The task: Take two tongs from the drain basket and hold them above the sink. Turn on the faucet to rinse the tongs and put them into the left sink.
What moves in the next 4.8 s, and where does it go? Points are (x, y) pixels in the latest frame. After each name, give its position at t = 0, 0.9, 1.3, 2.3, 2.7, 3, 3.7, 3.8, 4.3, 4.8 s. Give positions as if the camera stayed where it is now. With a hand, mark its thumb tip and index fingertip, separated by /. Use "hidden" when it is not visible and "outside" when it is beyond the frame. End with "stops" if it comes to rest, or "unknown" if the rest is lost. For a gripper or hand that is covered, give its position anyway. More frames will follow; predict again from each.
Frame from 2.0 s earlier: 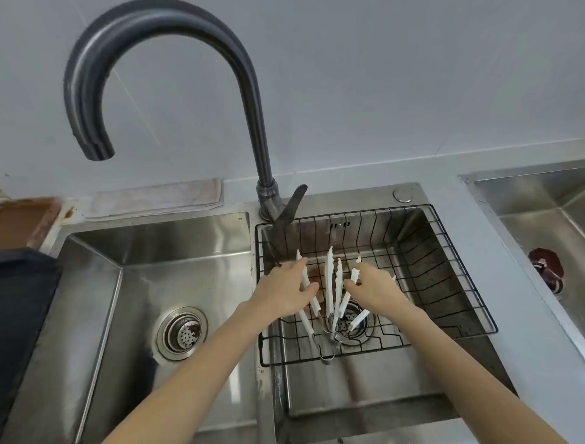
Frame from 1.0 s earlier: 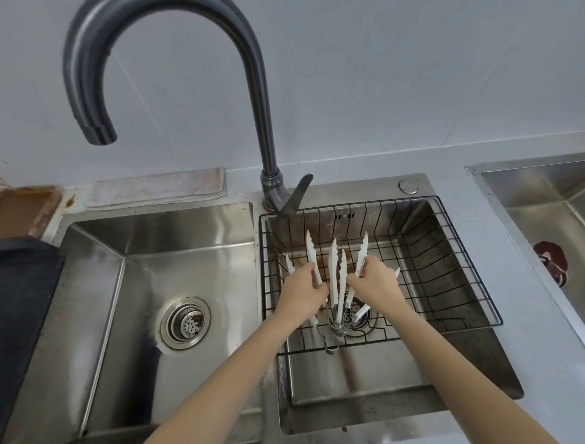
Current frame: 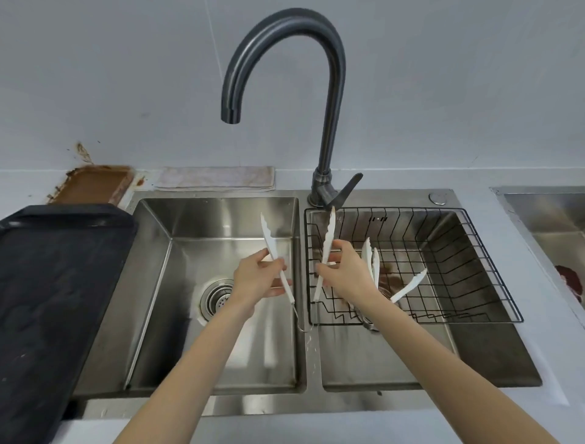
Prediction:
white tongs with metal hinge: (300, 270) (246, 235) (240, 236) (237, 241) (224, 263) (232, 267) (221, 240) (218, 236) (226, 234) (228, 242)
left hand: (281, 259)/(281, 251) (227, 227)/(229, 220) (221, 231)/(226, 225) (217, 238)/(219, 231) (209, 263)/(218, 263) (215, 272)/(224, 271) (210, 235)/(208, 234) (206, 228)/(205, 225) (216, 229)/(211, 222) (227, 243)/(227, 229)
right hand: (316, 262)/(327, 239) (339, 180)/(354, 181) (349, 181)/(352, 183) (309, 206)/(310, 213) (242, 203)/(236, 209) (237, 212)/(243, 212) (241, 188)/(231, 193) (240, 187)/(231, 189) (252, 186)/(245, 183) (238, 198)/(231, 197)

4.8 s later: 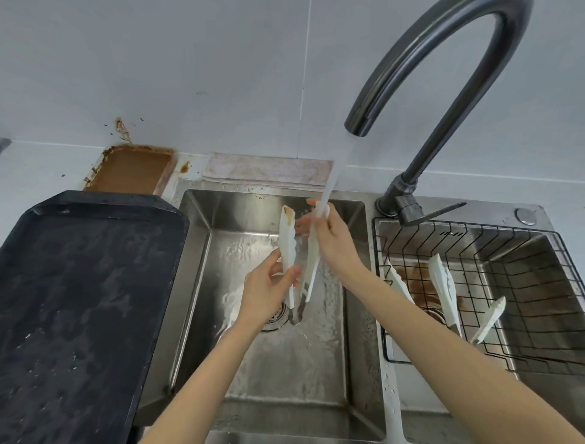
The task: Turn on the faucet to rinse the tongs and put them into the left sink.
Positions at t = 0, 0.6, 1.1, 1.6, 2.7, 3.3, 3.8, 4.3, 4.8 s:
white tongs with metal hinge: (301, 261) (337, 271) (332, 281) (332, 280) (327, 265) (322, 274) (299, 309) (301, 321) (304, 321)
left hand: (298, 262)/(297, 244) (310, 222)/(315, 226) (331, 215)/(338, 216) (319, 196)/(325, 222) (283, 233)/(292, 238) (304, 234)/(299, 225) (284, 281)/(284, 263) (286, 291)/(283, 289) (286, 305)/(289, 292)
right hand: (315, 209)/(305, 206) (347, 219)/(350, 207) (365, 233)/(356, 222) (365, 227)/(354, 221) (312, 180)/(305, 179) (356, 203)/(350, 197) (317, 276)/(329, 264) (322, 306)/(321, 300) (322, 305)/(322, 287)

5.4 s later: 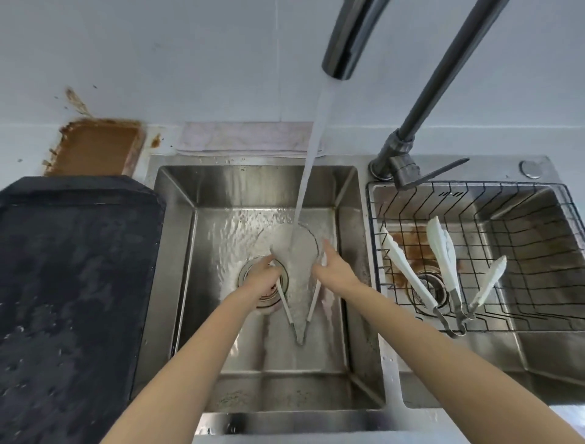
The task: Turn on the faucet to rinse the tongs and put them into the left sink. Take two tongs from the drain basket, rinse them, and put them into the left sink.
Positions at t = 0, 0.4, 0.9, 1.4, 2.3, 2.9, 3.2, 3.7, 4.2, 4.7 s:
white tongs with metal hinge: (464, 275) (464, 275) (464, 275) (462, 277) (370, 270) (328, 258) (341, 263) (326, 268) (315, 272) (276, 271)
left hand: (281, 268)/(276, 255) (329, 239)/(324, 217) (451, 259)/(433, 239) (469, 281)/(447, 268) (340, 265)/(342, 253) (296, 212)/(299, 207) (318, 208)/(322, 214) (302, 184)/(313, 208) (271, 186)/(286, 209) (228, 189)/(238, 215)
right hand: (312, 259)/(323, 234) (364, 230)/(374, 199) (494, 259)/(498, 246) (487, 279)/(493, 280) (393, 269)/(409, 235) (347, 249)/(355, 244) (354, 249)/(355, 231) (336, 253)/(332, 257) (328, 253)/(322, 241) (302, 202)/(294, 194)

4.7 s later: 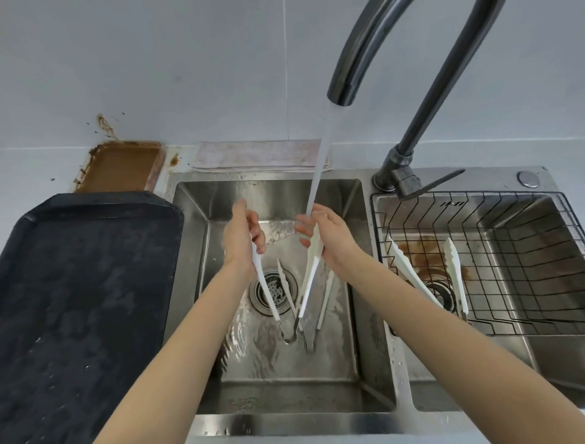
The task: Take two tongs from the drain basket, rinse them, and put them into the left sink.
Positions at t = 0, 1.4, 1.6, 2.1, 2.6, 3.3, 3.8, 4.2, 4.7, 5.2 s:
white tongs with metal hinge: (287, 277) (318, 266) (323, 264) (323, 239) (312, 228) (302, 285) (305, 306) (309, 316) (310, 312) (311, 320)
left hand: (243, 201)/(253, 224) (297, 194)/(297, 213) (308, 171)/(324, 203) (283, 211)/(292, 212) (281, 221)/(284, 212) (269, 258)/(273, 253) (279, 281)/(280, 283) (285, 292)/(280, 292) (283, 299)/(284, 292) (286, 272)/(283, 263)
right hand: (311, 212)/(303, 205) (315, 193)/(313, 201) (338, 196)/(329, 202) (322, 185)/(328, 182) (295, 166)/(291, 158) (307, 274)/(320, 271) (320, 295)/(327, 297) (323, 302)/(328, 309) (333, 304)/(335, 306) (328, 277)/(335, 267)

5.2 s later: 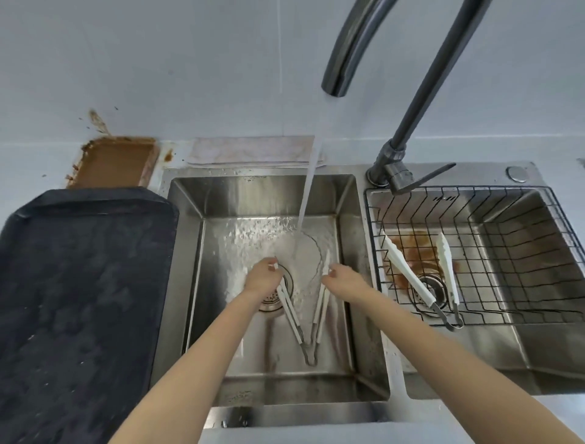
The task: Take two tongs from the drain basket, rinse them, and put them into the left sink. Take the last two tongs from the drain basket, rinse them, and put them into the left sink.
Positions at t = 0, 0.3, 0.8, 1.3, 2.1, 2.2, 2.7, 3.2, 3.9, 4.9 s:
white tongs with metal hinge: (429, 278) (429, 278) (429, 278) (428, 279) (387, 271) (376, 272) (324, 257) (330, 252) (304, 274) (319, 265)
left hand: (281, 267)/(278, 258) (313, 245)/(309, 228) (420, 262)/(415, 242) (431, 283)/(413, 272) (373, 254)/(364, 253) (352, 255)/(356, 261) (296, 251)/(304, 244) (303, 234)/(314, 240) (282, 261)/(290, 264) (303, 204)/(319, 210)
right hand: (323, 271)/(329, 262) (358, 252)/(357, 238) (451, 268)/(448, 253) (445, 280)/(444, 265) (409, 275)/(410, 248) (393, 276)/(395, 246) (333, 272)/(348, 235) (332, 263)/(340, 241) (303, 208)/(296, 203) (330, 244)/(314, 249)

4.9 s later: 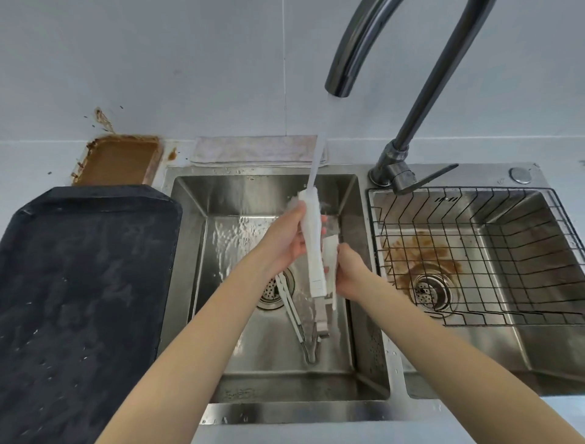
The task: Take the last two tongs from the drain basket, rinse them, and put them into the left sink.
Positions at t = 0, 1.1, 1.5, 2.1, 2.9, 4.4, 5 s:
white tongs with metal hinge: (321, 264) (290, 235) (292, 259) (301, 290) (308, 319) (296, 304) (296, 309)
left hand: (306, 203)/(321, 209) (235, 182)/(246, 202) (243, 184)/(265, 202) (284, 265)/(283, 259) (288, 303)/(281, 301) (273, 281)/(265, 281) (284, 285)/(276, 284)
right hand: (332, 243)/(316, 248) (310, 188)/(298, 189) (301, 194)/(289, 214) (325, 234)/(317, 241) (333, 273)/(335, 273) (323, 274)/(324, 277) (302, 284)/(329, 277)

